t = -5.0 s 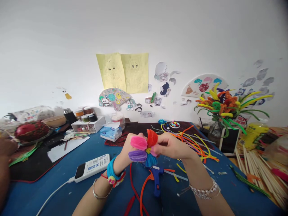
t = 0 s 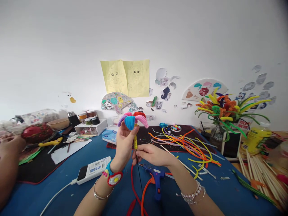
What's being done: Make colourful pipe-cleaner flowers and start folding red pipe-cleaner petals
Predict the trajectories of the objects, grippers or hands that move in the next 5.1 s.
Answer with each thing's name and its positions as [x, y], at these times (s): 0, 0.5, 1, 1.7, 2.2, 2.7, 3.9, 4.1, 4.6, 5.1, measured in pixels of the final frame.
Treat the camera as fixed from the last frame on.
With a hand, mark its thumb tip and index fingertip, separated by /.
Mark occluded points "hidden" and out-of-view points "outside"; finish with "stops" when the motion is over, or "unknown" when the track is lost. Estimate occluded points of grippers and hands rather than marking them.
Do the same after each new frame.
multicoloured five-petal pipe-cleaner flower: [134, 122] [154, 115] [153, 139] [158, 137] [160, 135] [158, 129] [161, 137] [162, 138] [161, 132] [160, 131]
left hand: [137, 126]/[132, 122] [144, 128]/[148, 124] [144, 129]/[152, 128] [153, 136]/[153, 139] [156, 141]/[156, 148] [153, 137]/[149, 134] [146, 136]/[149, 126] [150, 139]/[152, 129] [149, 144]/[154, 143] [147, 145]/[153, 143]
right hand: [136, 152]/[133, 160] [149, 134]/[146, 134] [158, 133]/[155, 131] [160, 134]/[158, 134] [162, 134]/[159, 133] [162, 132]/[159, 130] unknown

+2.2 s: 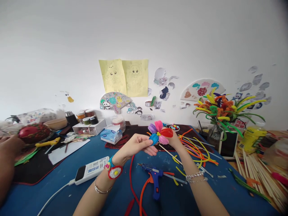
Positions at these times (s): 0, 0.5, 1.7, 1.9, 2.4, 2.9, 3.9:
multicoloured five-petal pipe-cleaner flower: [158, 134] [156, 129] [160, 137] [161, 138] [160, 132] [159, 131] [161, 136]
left hand: [154, 141]/[155, 148] [152, 137]/[147, 134] [145, 136]/[148, 125] [148, 139]/[151, 129] [147, 144]/[153, 143] [145, 144]/[152, 143] [153, 141]/[149, 141]

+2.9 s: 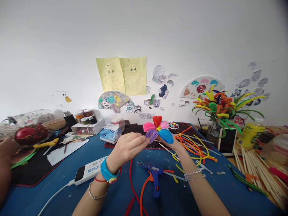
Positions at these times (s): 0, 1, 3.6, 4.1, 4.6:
multicoloured five-petal pipe-cleaner flower: [158, 130] [160, 134] [169, 143] [163, 142] [145, 134]
left hand: [144, 143]/[151, 142] [152, 140]/[148, 140] [156, 140]/[153, 146] [148, 136]/[151, 147] [137, 127]/[134, 139]
right hand: [154, 138]/[152, 138] [161, 133]/[159, 134] [162, 136]/[160, 135] unknown

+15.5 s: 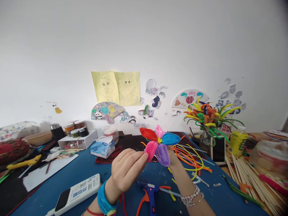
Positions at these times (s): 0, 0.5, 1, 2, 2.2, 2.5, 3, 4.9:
multicoloured five-petal pipe-cleaner flower: [160, 142] [159, 144] [160, 142] [157, 146] [156, 146] [155, 144] [154, 142] [155, 141]
left hand: [142, 162]/[149, 157] [138, 165]/[147, 160] [147, 165]/[145, 153] [141, 155]/[143, 156] [139, 154]/[143, 156] [145, 161]/[145, 163] [154, 164]/[153, 172] [150, 172]/[152, 165]
right hand: [157, 145]/[157, 145] [162, 144]/[158, 148] [163, 143]/[157, 146] [154, 149]/[156, 152] [154, 150]/[157, 152] unknown

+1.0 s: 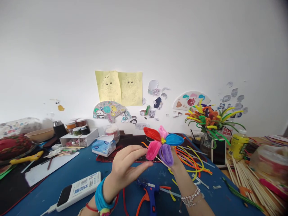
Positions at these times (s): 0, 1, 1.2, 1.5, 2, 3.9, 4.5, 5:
multicoloured five-petal pipe-cleaner flower: [163, 142] [160, 145] [159, 146] [158, 144] [157, 142] [158, 141] [155, 143] [155, 137]
left hand: [150, 163]/[149, 152] [144, 153]/[147, 155] [143, 152]/[147, 154] [149, 159]/[148, 161] [157, 162]/[156, 171] [153, 170]/[156, 163] [147, 167]/[154, 162] [153, 166]/[149, 156]
right hand: [165, 142]/[159, 146] [157, 149]/[158, 152] [157, 149]/[159, 152] unknown

